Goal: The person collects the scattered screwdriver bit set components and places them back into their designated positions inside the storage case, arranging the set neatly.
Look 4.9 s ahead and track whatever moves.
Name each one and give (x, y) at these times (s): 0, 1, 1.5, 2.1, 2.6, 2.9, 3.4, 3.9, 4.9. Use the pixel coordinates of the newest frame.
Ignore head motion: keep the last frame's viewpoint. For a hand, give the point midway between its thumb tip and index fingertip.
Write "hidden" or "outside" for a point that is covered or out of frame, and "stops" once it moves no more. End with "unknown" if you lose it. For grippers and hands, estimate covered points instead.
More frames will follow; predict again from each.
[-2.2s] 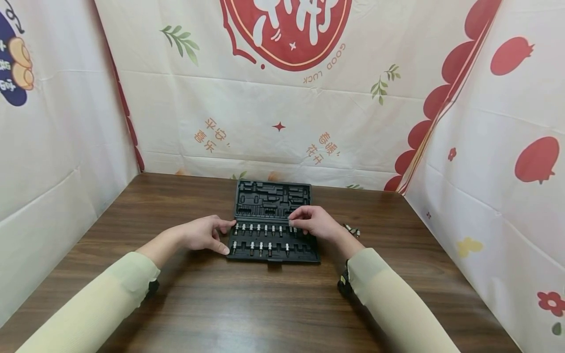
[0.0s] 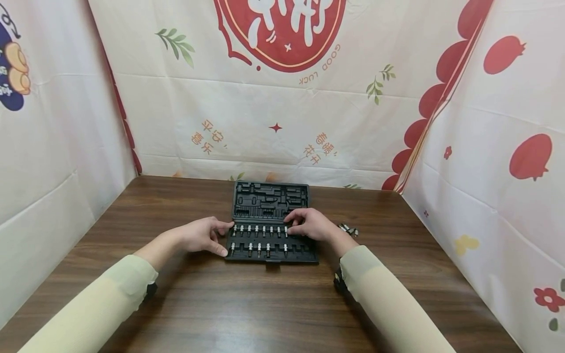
right hand: (294, 227) (295, 228) (298, 228) (298, 229) (298, 228) (298, 228) (309, 221) (333, 223) (369, 235)

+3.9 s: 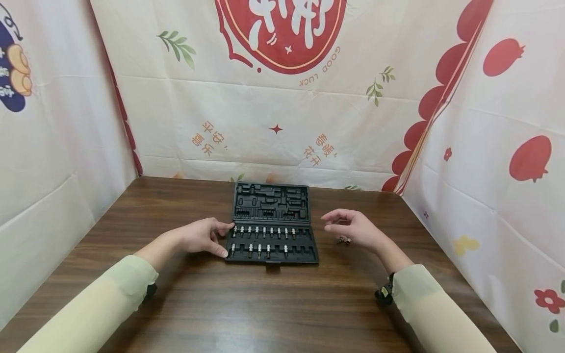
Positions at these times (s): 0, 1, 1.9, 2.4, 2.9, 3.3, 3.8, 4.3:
silver screwdriver bit socket: hidden (349, 238) (350, 239) (352, 244) (349, 236) (342, 233) (336, 233) (327, 230)
right hand: (333, 224) (369, 236) (360, 241) (361, 245) (360, 238) (352, 235) (344, 232) (335, 229)

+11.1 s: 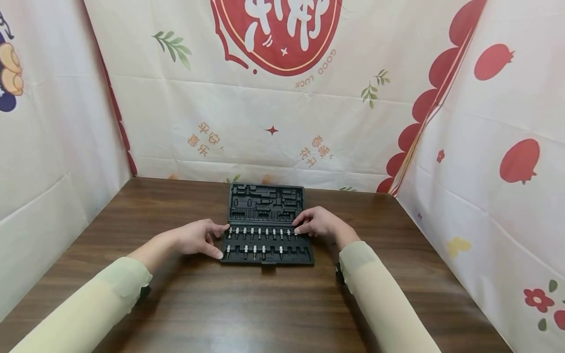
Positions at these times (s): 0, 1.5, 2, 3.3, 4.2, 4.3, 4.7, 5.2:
right hand: (304, 229) (319, 220) (341, 219) (356, 231) (356, 235) (356, 235) (356, 234) (357, 230)

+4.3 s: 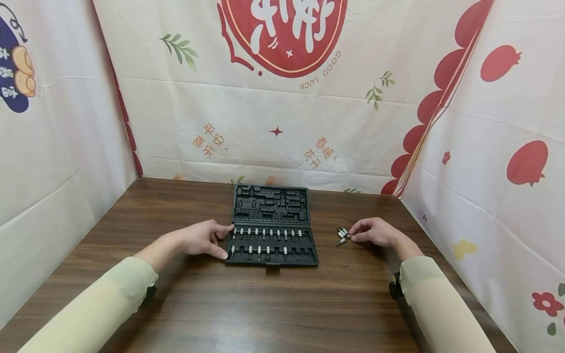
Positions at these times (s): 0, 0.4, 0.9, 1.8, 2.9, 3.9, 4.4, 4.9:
silver screwdriver bit socket: (350, 235) (351, 235) (351, 230) (352, 224) (328, 226) (311, 230) (308, 233) (307, 234)
right hand: (360, 237) (360, 236) (362, 232) (359, 226) (336, 224) (318, 229) stops

